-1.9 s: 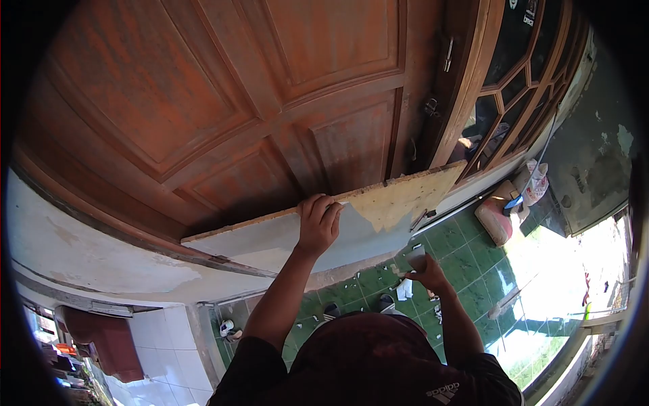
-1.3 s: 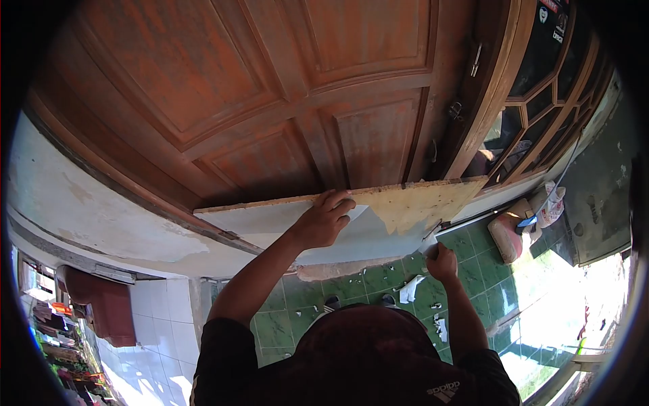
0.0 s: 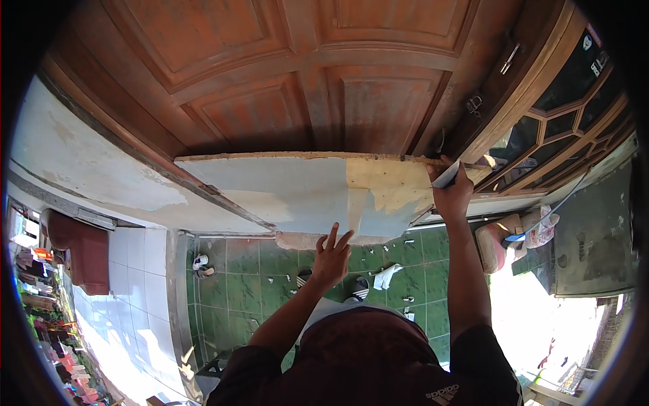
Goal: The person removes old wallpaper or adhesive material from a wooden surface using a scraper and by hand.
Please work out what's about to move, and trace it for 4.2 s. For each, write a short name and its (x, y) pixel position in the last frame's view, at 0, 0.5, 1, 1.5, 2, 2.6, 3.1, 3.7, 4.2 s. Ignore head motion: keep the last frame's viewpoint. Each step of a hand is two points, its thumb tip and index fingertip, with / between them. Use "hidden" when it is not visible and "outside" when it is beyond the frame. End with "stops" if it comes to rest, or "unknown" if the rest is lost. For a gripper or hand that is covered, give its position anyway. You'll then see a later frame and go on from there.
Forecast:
metal scraper with wooden handle: (447, 177) (446, 168) (443, 166) (443, 164) (441, 158) (441, 153) (444, 150) (441, 162) (439, 165)
wide grey wallpaper strip: (356, 208) (356, 190) (359, 199) (360, 207) (360, 222) (353, 283) (297, 319) (315, 289) (315, 289)
left hand: (348, 253)/(348, 251) (355, 190)/(349, 192) (357, 207)/(356, 221) (357, 222)/(356, 236) (355, 243)/(354, 254) (337, 302)/(332, 306) (293, 318)/(290, 319) (329, 205)/(328, 191) (336, 157)/(338, 156)
right hand: (429, 168)/(444, 158) (426, 158)/(441, 150) (426, 159)/(440, 147) (427, 157)/(440, 147) (425, 153)/(438, 142) (424, 148)/(437, 137) (425, 149)/(439, 138) (427, 157)/(441, 146) (425, 158)/(440, 147)

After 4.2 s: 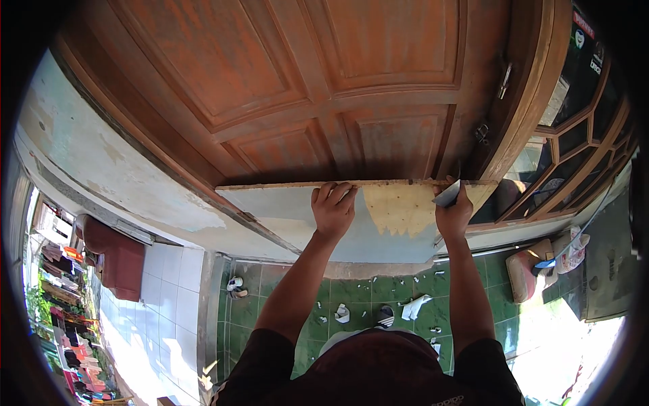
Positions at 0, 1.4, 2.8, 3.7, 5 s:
metal scraper with wooden handle: (448, 196) (450, 198) (449, 189) (450, 186) (448, 183)
tapered grey wallpaper strip: hidden (354, 192) (359, 244) (350, 290) (350, 301)
left hand: (354, 192)/(355, 191) (360, 192)/(361, 204) (344, 267)/(349, 274) (331, 314)/(334, 322) (344, 310)/(343, 304)

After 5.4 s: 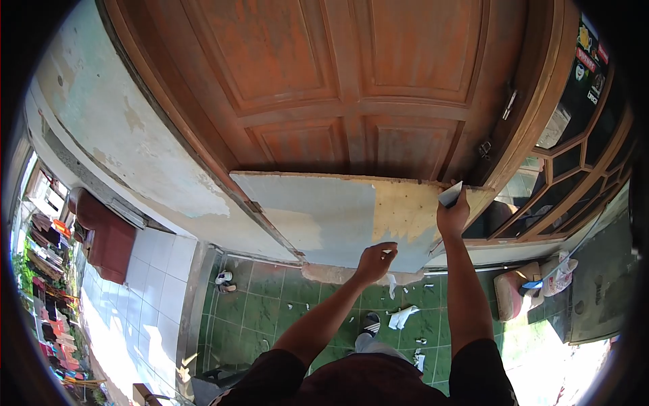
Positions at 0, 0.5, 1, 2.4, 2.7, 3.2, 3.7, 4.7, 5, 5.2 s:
long narrow grey wallpaper strip: hidden (370, 185) (366, 186) (359, 191) (359, 195) (358, 209) (356, 237) (338, 286) (332, 296) (332, 299)
left hand: (395, 251)/(395, 246) (373, 185)/(371, 191) (376, 191)/(371, 197) (365, 186)/(355, 198) (359, 193)/(355, 207) (361, 226)/(359, 237) (348, 267)/(345, 274) (309, 337)/(305, 342) (295, 350)/(291, 355) (297, 354)/(294, 359)

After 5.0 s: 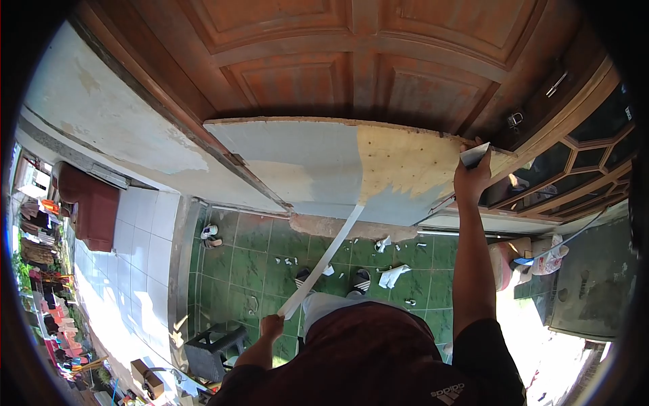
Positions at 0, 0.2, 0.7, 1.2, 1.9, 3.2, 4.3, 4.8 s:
metal scraper with wooden handle: (474, 156) (474, 155) (475, 152) (483, 142) (479, 140) (473, 152) stops
long narrow grey wallpaper strip: (324, 261) (325, 264) (334, 274) (353, 285) (348, 303) (361, 262) stops
left hand: (284, 317)/(280, 322) (287, 321)/(283, 326) (302, 337)/(300, 344) (333, 361)/(331, 366) (327, 383)/(327, 390) (363, 139)/(362, 118) (350, 129)/(354, 125) (347, 131)/(351, 122)

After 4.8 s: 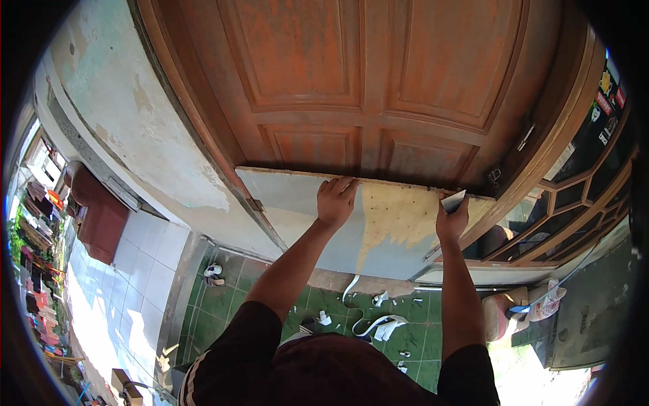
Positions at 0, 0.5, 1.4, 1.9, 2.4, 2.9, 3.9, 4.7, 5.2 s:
metal scraper with wooden handle: (453, 202) (452, 202) (381, 229) (378, 205) (382, 207) (385, 202) (384, 203) (383, 199) (371, 199)
left hand: (354, 189)/(357, 182) (354, 196)/(358, 192) (312, 261)/(312, 250) (309, 206)/(311, 180) (316, 203)/(314, 176) stops
right hand: (440, 195)/(458, 191) (436, 199)/(458, 192) (378, 231)/(386, 228) (375, 206)/(382, 207) (378, 206)/(382, 208) (382, 200)/(386, 202) (381, 207)/(381, 203) (379, 196)/(387, 199) (368, 198)/(375, 202)

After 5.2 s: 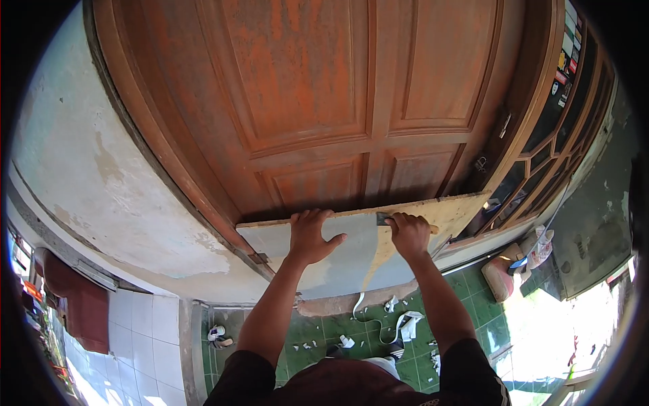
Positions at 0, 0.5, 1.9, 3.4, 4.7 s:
metal scraper with wooden handle: (392, 220) (403, 216) (390, 214) (425, 212) (420, 207)
small grey wallpaper scrap: hidden hidden hidden (351, 223) (306, 308)
left hand: (343, 237)/(331, 214) (342, 236)/(329, 211) (333, 224)/(331, 210) (347, 238)/(351, 233) (308, 310)/(305, 299)
right hand: (389, 220)/(397, 222) (402, 215)/(408, 218) (385, 215)/(391, 217) (427, 216)/(424, 201) (420, 211)/(418, 194)

